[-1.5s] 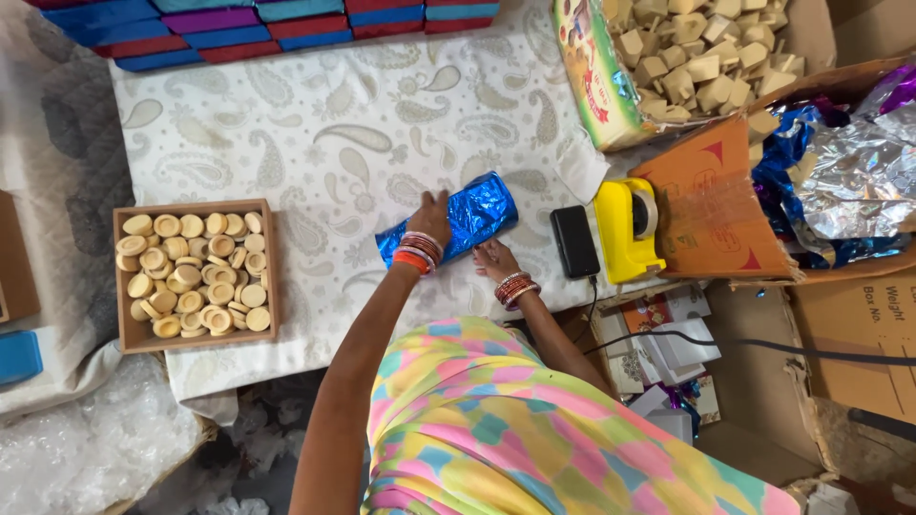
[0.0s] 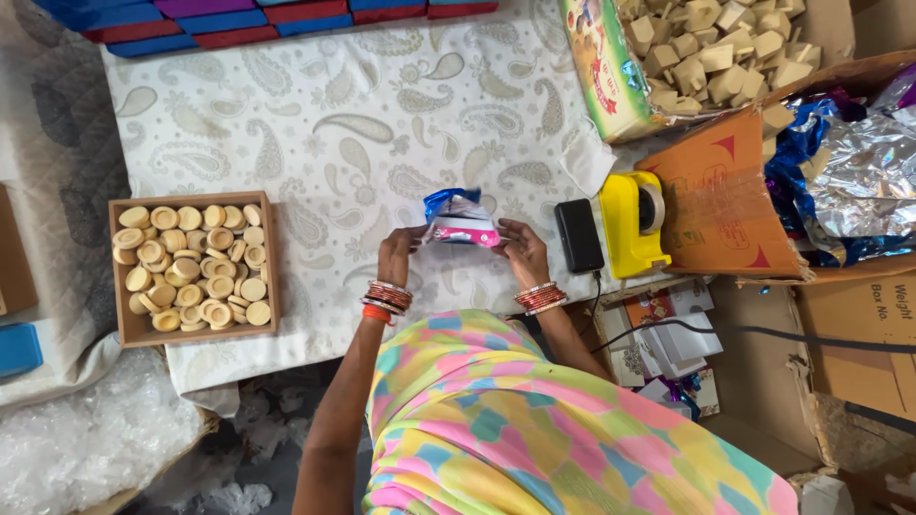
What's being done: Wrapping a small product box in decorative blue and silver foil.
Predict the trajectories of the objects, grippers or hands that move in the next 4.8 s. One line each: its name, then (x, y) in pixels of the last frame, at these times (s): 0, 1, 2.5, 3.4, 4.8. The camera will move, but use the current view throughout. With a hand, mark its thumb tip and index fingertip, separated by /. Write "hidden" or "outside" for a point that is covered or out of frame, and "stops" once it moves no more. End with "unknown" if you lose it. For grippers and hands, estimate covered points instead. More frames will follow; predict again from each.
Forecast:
left hand: (405, 233)/(422, 229) (440, 231)/(438, 209) (457, 226)/(455, 222) (456, 243)/(459, 231) (460, 246)/(460, 221)
right hand: (505, 243)/(498, 224) (493, 241)/(511, 210) (484, 266)/(509, 224) (466, 258)/(476, 220) (475, 248)/(465, 233)

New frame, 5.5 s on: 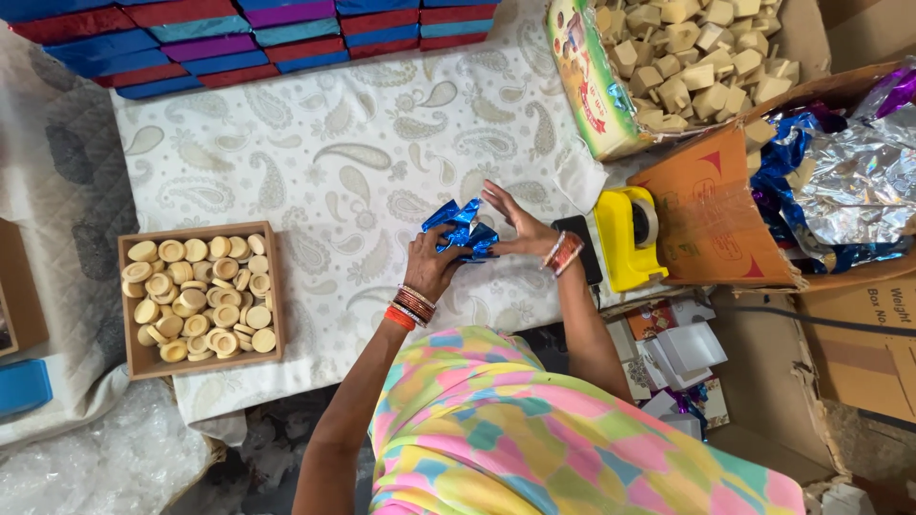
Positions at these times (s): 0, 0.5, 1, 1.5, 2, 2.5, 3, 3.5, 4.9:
right hand: (488, 248)/(489, 178) (474, 238)/(460, 214) (489, 244)/(470, 233) (483, 241)/(477, 229) (481, 243)/(485, 232) (486, 253)/(497, 221) (493, 229)/(498, 226) (509, 219)/(509, 223) (500, 216)/(503, 214)

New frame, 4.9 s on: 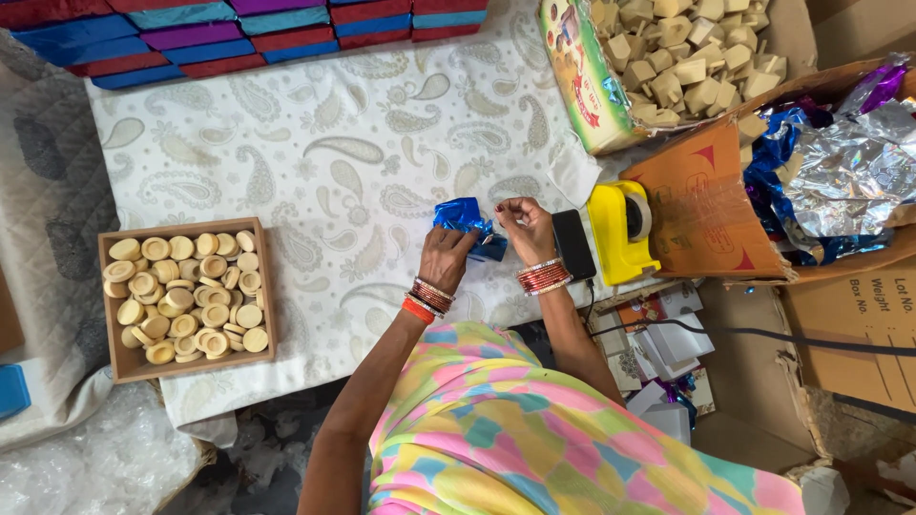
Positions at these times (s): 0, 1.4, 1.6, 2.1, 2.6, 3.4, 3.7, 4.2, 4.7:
left hand: (460, 246)/(475, 229) (462, 254)/(465, 245) (459, 257)/(469, 241) (462, 259)/(472, 247) (463, 257)/(470, 248) (457, 260)/(464, 257) (456, 264)/(467, 256) (469, 251)/(467, 243) (470, 249)/(468, 238)
right hand: (497, 209)/(500, 207) (535, 210)/(483, 214) (533, 207)/(480, 210) (534, 198)/(479, 200) (549, 196)/(504, 186) (520, 212)/(482, 233) (513, 213)/(486, 234) (542, 215)/(504, 222) (522, 222)/(492, 223)

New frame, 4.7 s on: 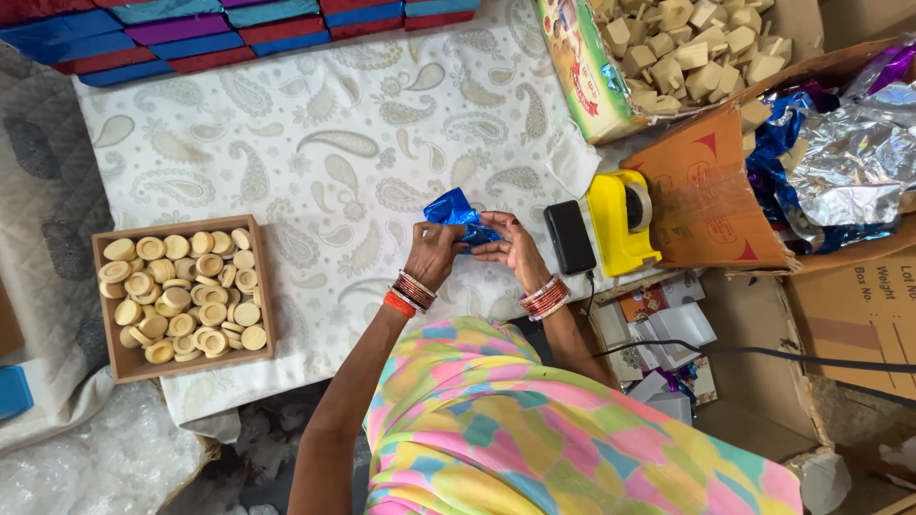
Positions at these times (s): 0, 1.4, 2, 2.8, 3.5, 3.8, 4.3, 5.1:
left hand: (463, 244)/(461, 232) (462, 254)/(468, 236) (462, 255)/(469, 236) (462, 251)/(466, 235) (466, 257)/(472, 233) (465, 263)/(467, 248) (471, 266)/(466, 257) (463, 249)/(463, 236)
right hand: (515, 215)/(485, 217) (487, 226)/(469, 232) (480, 239)/(473, 239) (515, 251)/(490, 240) (514, 231)/(483, 230) (514, 231)/(483, 233) (508, 216)/(483, 227) (510, 202)/(485, 211)

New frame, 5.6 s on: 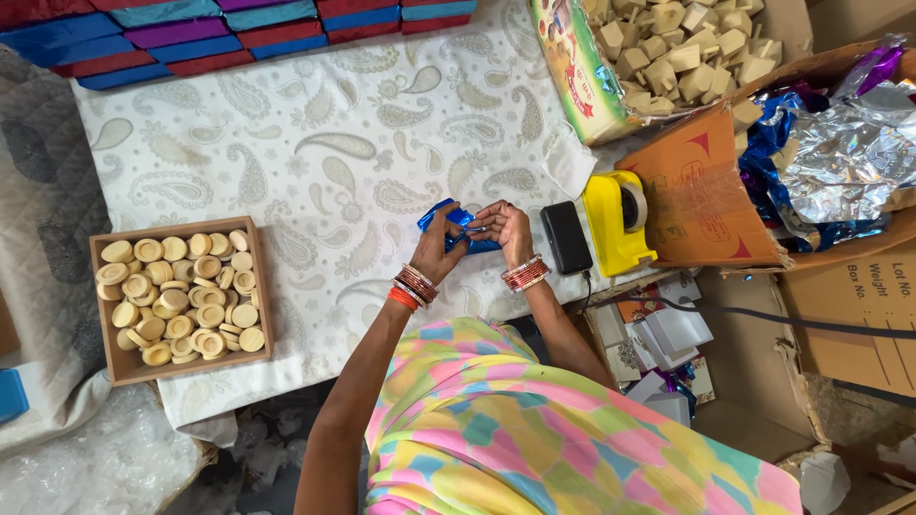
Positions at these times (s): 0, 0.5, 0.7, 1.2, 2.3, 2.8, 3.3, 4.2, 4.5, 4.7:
small box in blue foil: (458, 229) (456, 230) (456, 232) (457, 237) (464, 244) (464, 245) (464, 242) (461, 241) (465, 243) (469, 244)
left hand: (463, 244)/(456, 205) (462, 245)/(449, 207) (463, 245)/(451, 212) (468, 250)/(451, 226) (469, 271)/(434, 258) (471, 271)/(436, 257) (469, 270)/(437, 244) (469, 271)/(444, 244) (475, 278)/(449, 242) (477, 281)/(461, 241)
right hand: (509, 202)/(483, 214) (502, 201)/(479, 214) (500, 202)/(479, 214) (508, 203)/(483, 214) (491, 261)/(487, 249) (476, 259)/(477, 250) (476, 259)/(476, 251) (474, 235)/(480, 231) (485, 238)/(489, 229) (486, 240)/(490, 231)

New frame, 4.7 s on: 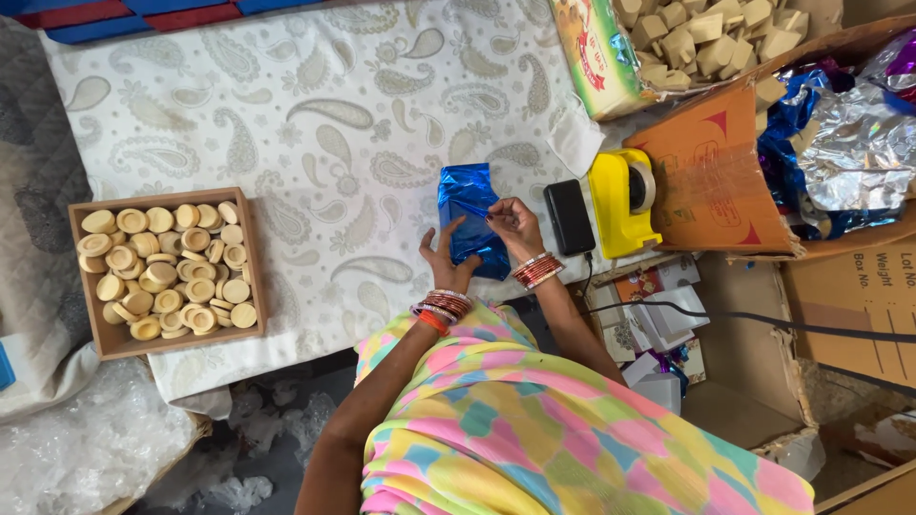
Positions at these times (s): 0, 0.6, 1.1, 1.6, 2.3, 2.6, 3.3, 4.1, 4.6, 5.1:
left hand: (477, 263)/(462, 220) (478, 265)/(479, 233) (475, 263)/(472, 233) (474, 262)/(470, 230) (474, 260)/(468, 232) (474, 260)/(467, 231) (474, 253)/(463, 237) (472, 251)/(452, 233) (474, 254)/(449, 231) (469, 256)/(429, 228)
right hand: (488, 219)/(493, 210) (484, 222)/(487, 212) (484, 221)/(486, 214) (489, 223)/(488, 214) (494, 218)/(496, 212) (495, 219)/(494, 213) (480, 249)/(480, 241) (481, 269)/(479, 251) (512, 251)/(502, 239) (509, 229)/(504, 212)

